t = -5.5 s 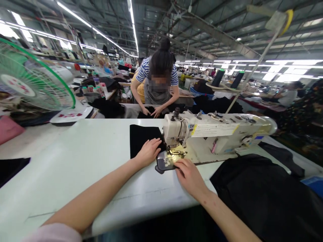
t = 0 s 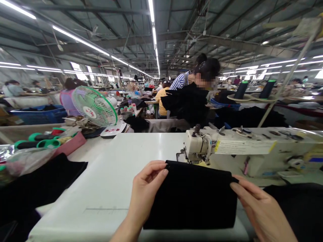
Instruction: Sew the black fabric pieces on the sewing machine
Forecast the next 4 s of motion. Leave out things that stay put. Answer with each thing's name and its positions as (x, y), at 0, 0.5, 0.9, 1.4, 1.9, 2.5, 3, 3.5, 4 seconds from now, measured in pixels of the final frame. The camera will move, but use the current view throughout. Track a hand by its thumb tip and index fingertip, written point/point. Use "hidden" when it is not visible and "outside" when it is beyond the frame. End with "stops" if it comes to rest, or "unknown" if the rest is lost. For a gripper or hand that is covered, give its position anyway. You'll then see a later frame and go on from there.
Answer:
black fabric piece: (193, 197) (203, 193) (195, 185) (200, 190) (181, 196) (174, 215) (175, 200) (173, 190) (174, 173)
left hand: (167, 171)/(167, 169) (168, 166)/(166, 167) (167, 165)/(162, 165) (169, 166)/(159, 164) (156, 165)/(148, 165) (188, 171)/(188, 170) (188, 165)/(188, 161) (196, 195)/(197, 194) (196, 204)/(201, 205)
right hand: (232, 183)/(230, 178) (236, 181)/(233, 176) (235, 180)/(234, 179) (235, 176)/(235, 178) (222, 212)/(222, 204) (217, 239)/(207, 239) (214, 229)/(207, 230) (217, 232)/(205, 226) (206, 205)/(196, 199)

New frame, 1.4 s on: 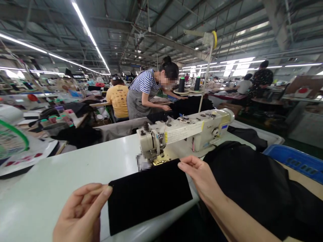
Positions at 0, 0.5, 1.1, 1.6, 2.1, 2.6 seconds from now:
black fabric piece: (149, 195) (125, 216) (135, 233) (137, 213) (132, 205) (131, 184)
left hand: (109, 187)/(98, 188) (81, 197)/(68, 203) (148, 174)/(148, 173) (149, 167)/(148, 163) (157, 195)/(157, 194) (157, 205)/(162, 202)
right hand: (178, 164)/(180, 165) (171, 203)/(171, 195) (177, 225)/(168, 233) (175, 218)/(168, 224) (177, 219)/(166, 221) (167, 199)/(158, 199)

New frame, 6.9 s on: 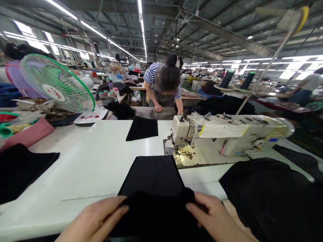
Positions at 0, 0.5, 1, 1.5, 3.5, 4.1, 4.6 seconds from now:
black fabric piece: (154, 198) (152, 182) (166, 195) (177, 178) (144, 180) (160, 185) (159, 183)
left hand: (130, 199)/(130, 200) (137, 162)/(139, 163) (145, 188)/(139, 184) (150, 154)/(150, 155) (158, 143)/(156, 142) (173, 152)/(173, 150) (174, 149)/(174, 148)
right hand: (184, 194)/(189, 207) (173, 167)/(174, 167) (191, 171)/(189, 164) (203, 163)/(200, 158) (192, 213)/(196, 209) (194, 201)/(187, 203) (193, 200)/(185, 200)

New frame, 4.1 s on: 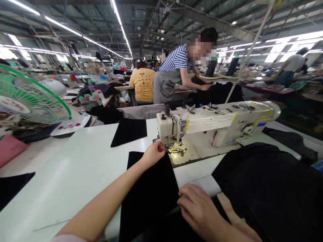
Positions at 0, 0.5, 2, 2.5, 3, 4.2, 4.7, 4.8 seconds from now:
black fabric piece: (149, 192) (148, 189) (141, 141) (132, 139) (125, 137) stops
black fabric piece: hidden hidden (271, 175) (288, 188) (311, 207) hidden (98, 187) outside
left hand: (162, 152)/(162, 151) (163, 149)/(164, 147) (158, 150)/(160, 144) (150, 148)/(154, 141) unknown
right hand: (185, 204)/(178, 208) (185, 202)/(175, 204) (213, 175)/(208, 173) unknown

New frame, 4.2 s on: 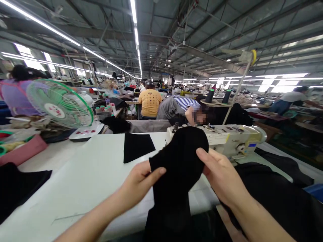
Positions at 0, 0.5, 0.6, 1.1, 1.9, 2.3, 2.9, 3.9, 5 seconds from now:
black fabric piece: (177, 175) (160, 155) (158, 188) (156, 192) (164, 184) (169, 181) (171, 181) (160, 189) (161, 178)
right hand: (194, 150)/(190, 160) (211, 156)/(204, 155) (209, 198)/(201, 197) (177, 181)/(185, 190) (191, 171)/(190, 172) (194, 169)/(196, 166) (196, 168)/(197, 166) (185, 213)/(182, 212) (192, 208)/(180, 203)

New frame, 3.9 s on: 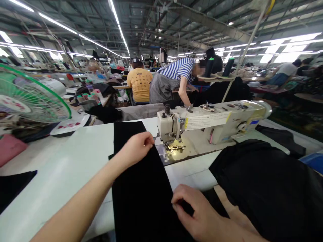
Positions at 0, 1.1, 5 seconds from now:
black fabric piece: (141, 198) (149, 175) hidden
left hand: (151, 146)/(152, 146) (170, 174)/(172, 172) unknown
right hand: (179, 207)/(175, 208) (187, 196)/(175, 193) (233, 138)/(223, 134)

